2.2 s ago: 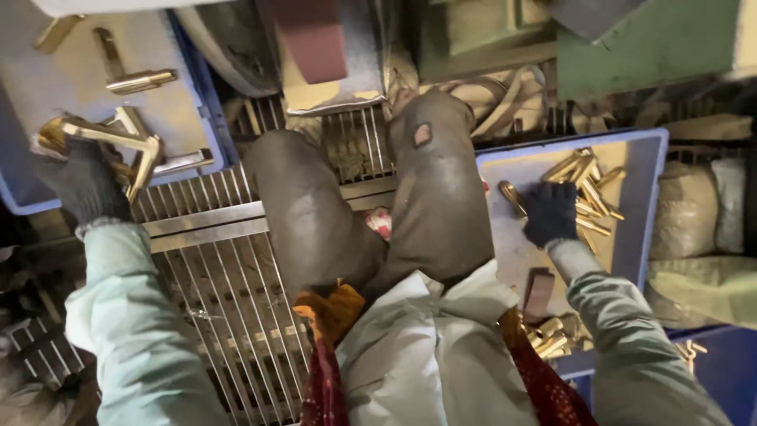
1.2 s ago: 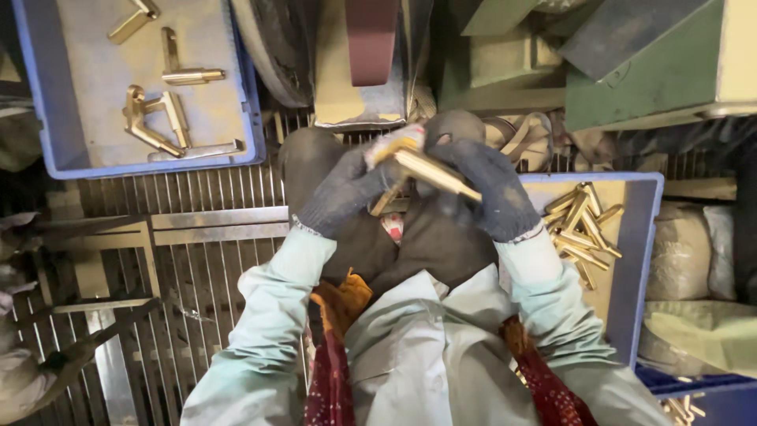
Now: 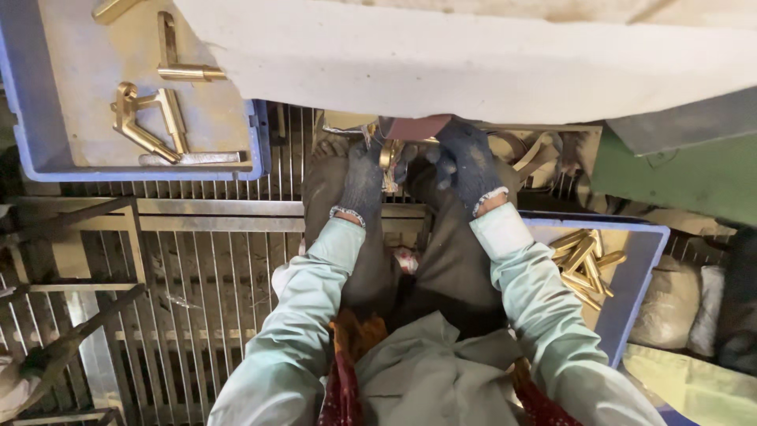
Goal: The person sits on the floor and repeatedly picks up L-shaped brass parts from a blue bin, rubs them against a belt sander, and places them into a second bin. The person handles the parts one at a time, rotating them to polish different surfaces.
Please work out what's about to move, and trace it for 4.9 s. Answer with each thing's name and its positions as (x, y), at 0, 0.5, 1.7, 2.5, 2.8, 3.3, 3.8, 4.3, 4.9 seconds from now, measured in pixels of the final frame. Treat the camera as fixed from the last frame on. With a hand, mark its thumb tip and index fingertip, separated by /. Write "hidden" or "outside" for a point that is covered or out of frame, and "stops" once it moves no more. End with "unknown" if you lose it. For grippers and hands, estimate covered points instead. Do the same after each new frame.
L-shaped brass handle: (389, 156) (421, 247) (418, 132) (427, 169) (461, 174) (437, 143) (431, 140) (429, 143) (428, 135)
worn yellow cloth pad: (376, 142) (410, 194) (378, 138) (376, 169) (414, 166) (392, 141) (386, 139) (379, 143) (372, 136)
left hand: (377, 131)/(379, 142) (414, 219)/(418, 202) (396, 131)/(398, 139) (401, 193)/(394, 158) (435, 186)/(433, 150) (420, 142)/(418, 144) (411, 139)/(410, 143) (402, 143)/(405, 148) (394, 135)/(395, 141)
right hand: (444, 129)/(433, 135) (437, 258)/(432, 224) (418, 138)/(414, 140) (423, 176)/(442, 156) (454, 178)/(469, 164) (438, 152)/(438, 154) (431, 143)/(431, 150) (422, 150)/(424, 150) (415, 142)/(418, 148)

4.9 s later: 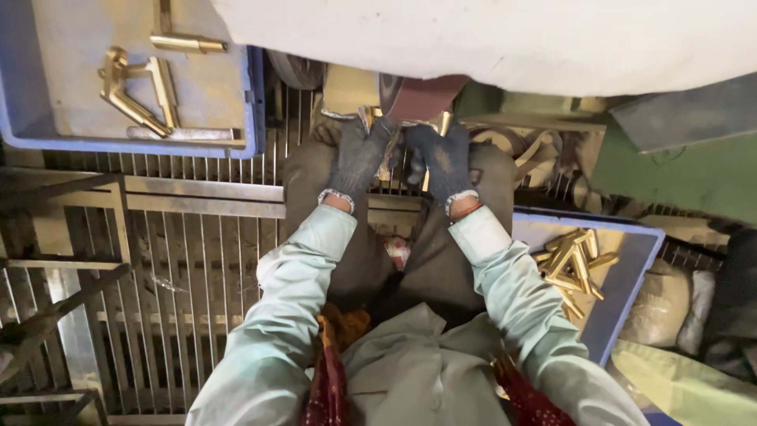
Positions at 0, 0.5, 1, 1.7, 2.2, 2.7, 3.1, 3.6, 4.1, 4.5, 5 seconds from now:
L-shaped brass handle: (426, 123) (428, 124) (418, 133) (429, 203) (414, 138) (401, 119) (402, 116) (428, 152) (447, 215) (442, 134) (433, 125)
worn yellow cloth pad: (368, 121) (364, 117) (364, 122) (372, 201) (385, 164) (357, 130) (348, 122) (382, 169) (393, 194) (385, 127) (370, 111)
left hand: (391, 120)/(391, 127) (388, 115)/(389, 121) (384, 122)/(385, 130) (401, 237)/(389, 180) (424, 176)/(399, 138) (385, 127)/(367, 102) (368, 111)/(372, 114) (386, 150)/(396, 145) (407, 221)/(408, 178) (407, 129)/(413, 127) (390, 108)/(395, 108)
right hand: (411, 129)/(415, 136) (406, 125)/(410, 128) (405, 130)/(408, 131) (440, 192)/(444, 178) (425, 115)/(415, 112) (403, 126)/(402, 112) (400, 118)/(405, 113) (428, 174)/(433, 161) (478, 229)/(466, 193) (482, 119)/(445, 140) (446, 108)/(427, 117)

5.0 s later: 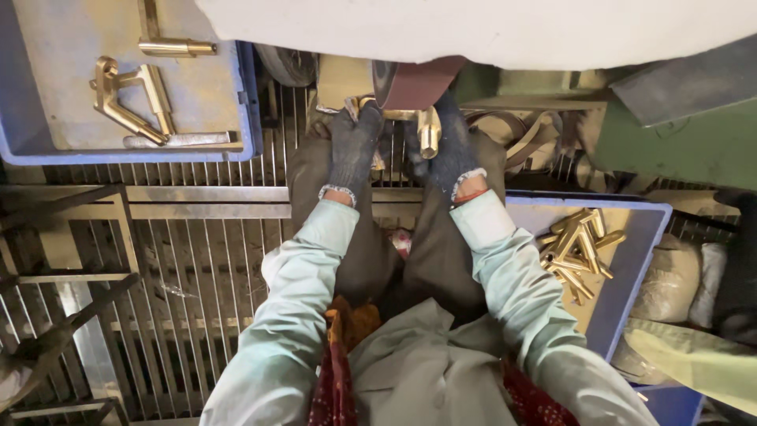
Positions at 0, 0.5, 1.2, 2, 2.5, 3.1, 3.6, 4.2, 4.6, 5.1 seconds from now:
L-shaped brass handle: (420, 118) (408, 116) (430, 122) (428, 194) (404, 152) (383, 187) (149, 115) (152, 63) stops
L-shaped brass handle: hidden hidden hidden hidden hidden hidden (562, 250) (578, 234) (544, 239) (420, 183)
worn yellow cloth pad: (356, 109) (342, 110) (365, 115) (412, 145) (385, 111) (357, 147) (104, 101) (295, 119) (432, 178) (396, 175)
left hand: (375, 105)/(380, 105) (365, 104)/(367, 103) (389, 114)/(393, 120) (421, 160)/(435, 142) (387, 112)/(394, 111) (375, 161)/(376, 129) (77, 67)/(73, 75) (301, 120)/(301, 97) (450, 229)/(438, 146) (393, 192)/(407, 177)
right hand: (433, 101)/(414, 111) (438, 99)/(408, 128) (446, 98)/(423, 101) (408, 242)/(408, 183) (390, 172)/(375, 157) (402, 215)/(392, 190) (542, 256)/(572, 243) (564, 237)/(581, 242) (578, 246)/(566, 229) (457, 194)/(451, 181)

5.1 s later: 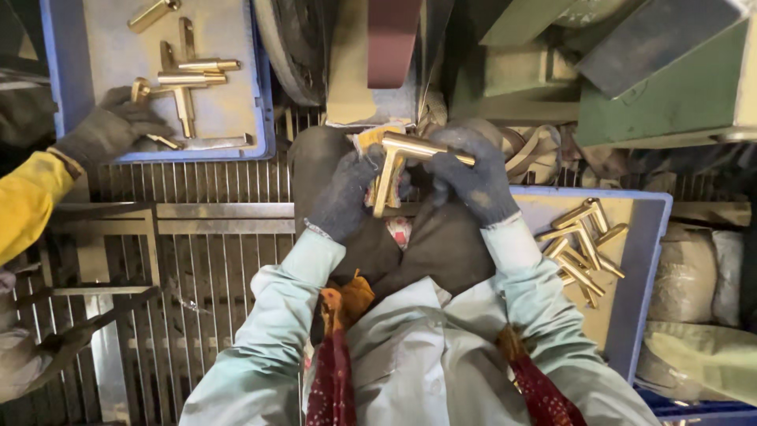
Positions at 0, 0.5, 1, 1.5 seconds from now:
L-shaped brass handle: (400, 150) (385, 109) (374, 128) (386, 134)
worn yellow cloth pad: (378, 144) (366, 115) (368, 124) (363, 115)
left hand: (374, 154)/(390, 151) (369, 100)/(371, 109) (366, 114)/(367, 130) (370, 128)/(382, 119)
right hand: (433, 159)/(429, 151) (422, 83)/(416, 103) (418, 87)/(408, 103) (430, 137)/(428, 127)

